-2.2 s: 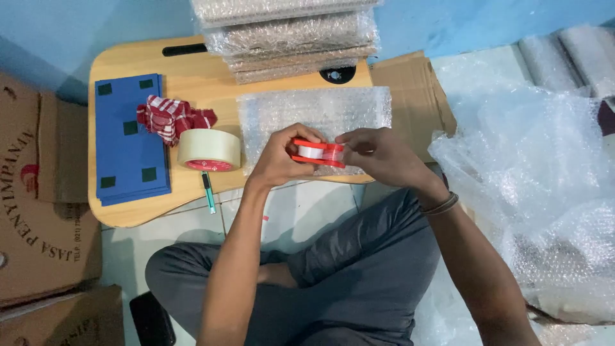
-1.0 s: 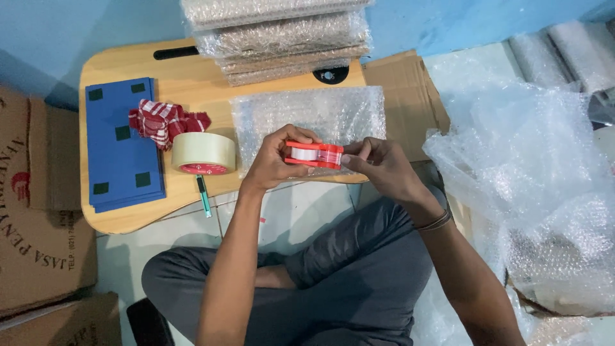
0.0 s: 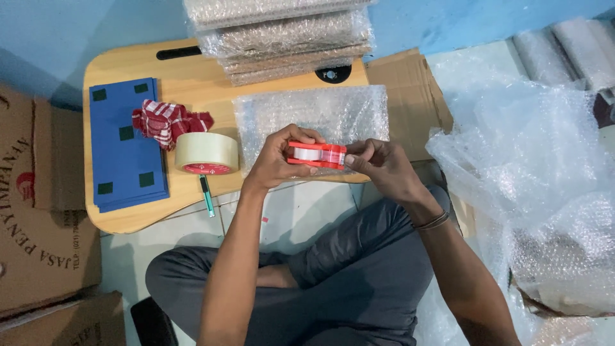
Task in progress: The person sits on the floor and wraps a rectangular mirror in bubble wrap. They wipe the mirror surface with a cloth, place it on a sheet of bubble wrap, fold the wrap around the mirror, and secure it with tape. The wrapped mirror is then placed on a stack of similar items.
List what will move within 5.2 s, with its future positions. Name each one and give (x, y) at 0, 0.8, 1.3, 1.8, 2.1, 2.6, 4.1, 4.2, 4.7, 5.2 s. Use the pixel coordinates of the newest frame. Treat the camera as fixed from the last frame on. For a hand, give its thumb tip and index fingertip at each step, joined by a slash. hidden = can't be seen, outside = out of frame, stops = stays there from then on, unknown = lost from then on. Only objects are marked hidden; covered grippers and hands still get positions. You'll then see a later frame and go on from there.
red tape dispenser: (317, 155) (307, 148) (235, 146) (115, 175) stops
bubble-wrapped rectangular mirror: (312, 124) (312, 124) (312, 124) (312, 124) (312, 124) (324, 130) (320, 131) (320, 131) (326, 142) (331, 147)
left hand: (318, 173)/(312, 144) (306, 166)/(294, 139) (256, 168)/(221, 133) (139, 183)/(81, 175) (301, 183)/(307, 162) (324, 171)/(329, 153) (326, 176)/(327, 157) (325, 177)/(327, 157) (312, 179)/(329, 164) (313, 187)/(332, 168)
right hand: (345, 161)/(354, 166) (364, 158)/(372, 169) (359, 174)/(363, 172) (350, 191)/(358, 185) (340, 190)/(350, 184) (342, 180)/(349, 189) (332, 172)/(326, 188) (332, 173)/(325, 186) (336, 183)/(329, 194) (339, 183)/(330, 190)

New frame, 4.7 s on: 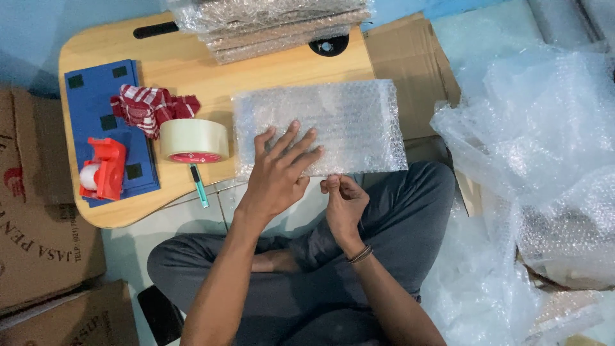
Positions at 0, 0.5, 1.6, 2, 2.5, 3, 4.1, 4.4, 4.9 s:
red tape dispenser: (103, 169) (103, 169) (103, 169) (103, 169) (103, 169) (103, 169) (154, 194) (226, 209) (252, 204)
bubble-wrapped rectangular mirror: (319, 129) (324, 134) (328, 142) (325, 136) (327, 133) (321, 118) (316, 113) stops
left hand: (306, 168)/(323, 152) (307, 176)/(326, 156) (307, 183)/(329, 162) (310, 174)/(329, 156) (314, 171)/(332, 155) (312, 157)/(322, 135) (170, 205)/(141, 184) (222, 216)/(221, 195) (238, 211)/(252, 191)
right hand: (331, 171)/(325, 182) (335, 171)/(326, 178) (335, 175)/(335, 184) (357, 182)/(340, 188) (340, 166)/(331, 184) (345, 181)/(340, 185) (270, 210)/(269, 196) (234, 223)/(231, 195) (268, 218)/(271, 213)

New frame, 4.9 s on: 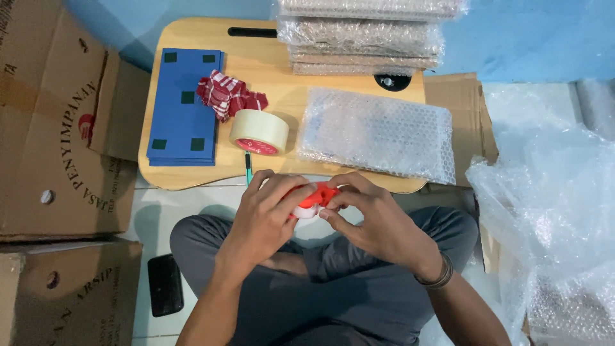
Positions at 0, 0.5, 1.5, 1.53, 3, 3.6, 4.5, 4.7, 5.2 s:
red tape dispenser: (313, 199) (318, 208) (333, 229) (331, 233) (186, 147) stops
bubble-wrapped rectangular mirror: (377, 134) (377, 134) (377, 134) (377, 134) (377, 134) (379, 134) (372, 134) (374, 136) (372, 154)
left hand: (293, 203)/(316, 187) (306, 213)/(322, 192) (337, 242)/(338, 212) (335, 244)/(335, 212) (418, 184)/(424, 189) (422, 161)/(418, 167) (372, 196)/(426, 139) (370, 183)/(426, 147) (375, 199)/(418, 164)
right hand: (326, 215)/(329, 211) (355, 219)/(364, 225) (363, 231)/(374, 239) (367, 226)/(377, 237) (403, 204)/(405, 196) (420, 172)/(437, 181) (413, 183)/(430, 196) (412, 189)/(430, 202) (408, 197)/(428, 212)

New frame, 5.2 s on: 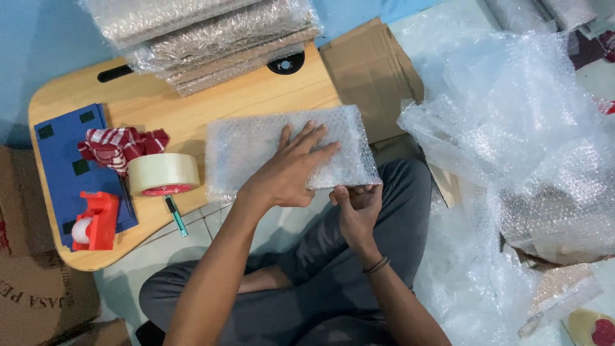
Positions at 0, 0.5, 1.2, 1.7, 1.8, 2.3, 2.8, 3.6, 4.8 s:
red tape dispenser: (95, 221) (95, 221) (95, 221) (95, 221) (95, 221) (95, 221) (95, 221) (91, 235) (246, 263)
left hand: (309, 195)/(337, 146) (310, 196)/(335, 150) (311, 202)/(339, 158) (314, 201)/(340, 157) (315, 203)/(340, 158) (299, 199)/(294, 165) (232, 212)/(230, 195) (111, 248)/(73, 242) (244, 288)/(247, 257)
right hand: (338, 182)/(362, 188) (342, 182)/(355, 182) (352, 190)/(352, 175) (355, 188)/(343, 195) (359, 193)/(342, 197) (353, 168)/(345, 177) (350, 176)/(333, 187) (287, 234)/(282, 229) (263, 275)/(271, 266)

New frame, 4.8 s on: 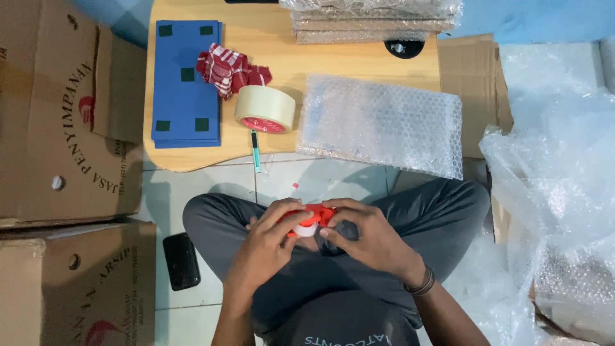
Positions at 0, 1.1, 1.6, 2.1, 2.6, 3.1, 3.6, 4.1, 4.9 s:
red tape dispenser: (309, 219) (315, 218) (322, 224) (325, 224) (320, 236) (189, 138) (188, 119) stops
left hand: (294, 240)/(309, 214) (307, 227)/(308, 209) (314, 234)/(316, 210) (317, 236)/(317, 209) (312, 246)/(311, 215) (204, 155)/(171, 136) (212, 162)/(207, 159) (322, 218)/(320, 232) (335, 155)/(329, 152)
right hand: (325, 236)/(332, 231) (351, 225)/(365, 237) (354, 228)/(367, 239) (357, 226)/(368, 241) (356, 216)/(362, 235) (352, 231)/(351, 232) (329, 224)/(330, 222) (326, 233)/(329, 232) (333, 177)/(331, 173)

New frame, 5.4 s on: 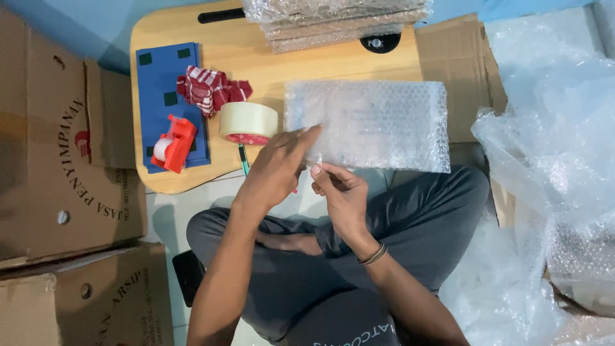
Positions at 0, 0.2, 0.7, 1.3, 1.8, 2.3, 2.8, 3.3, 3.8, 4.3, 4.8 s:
bubble-wrapped rectangular mirror: (366, 125) (367, 124) (366, 113) (367, 110) (366, 111) (364, 111) (364, 108) (364, 109) (368, 119) (369, 122) (376, 124)
left hand: (296, 165)/(319, 128) (301, 162)/(316, 141) (310, 160)/(312, 157) (315, 157)/(319, 154) (317, 157)/(319, 154) (316, 157)/(318, 152) (314, 158)/(319, 152) (313, 159)/(320, 154) (319, 164)/(331, 158) (321, 167)/(341, 163) (333, 170)/(350, 163)
right hand: (316, 168)/(317, 168) (312, 165)/(313, 166) (318, 167)/(319, 164) (332, 155)/(328, 171) (331, 155)/(329, 171) (326, 164)/(328, 168) (325, 161)/(331, 168) (327, 159)/(326, 171) (334, 165)/(331, 174) (330, 177)/(340, 162) (333, 163)/(353, 149)

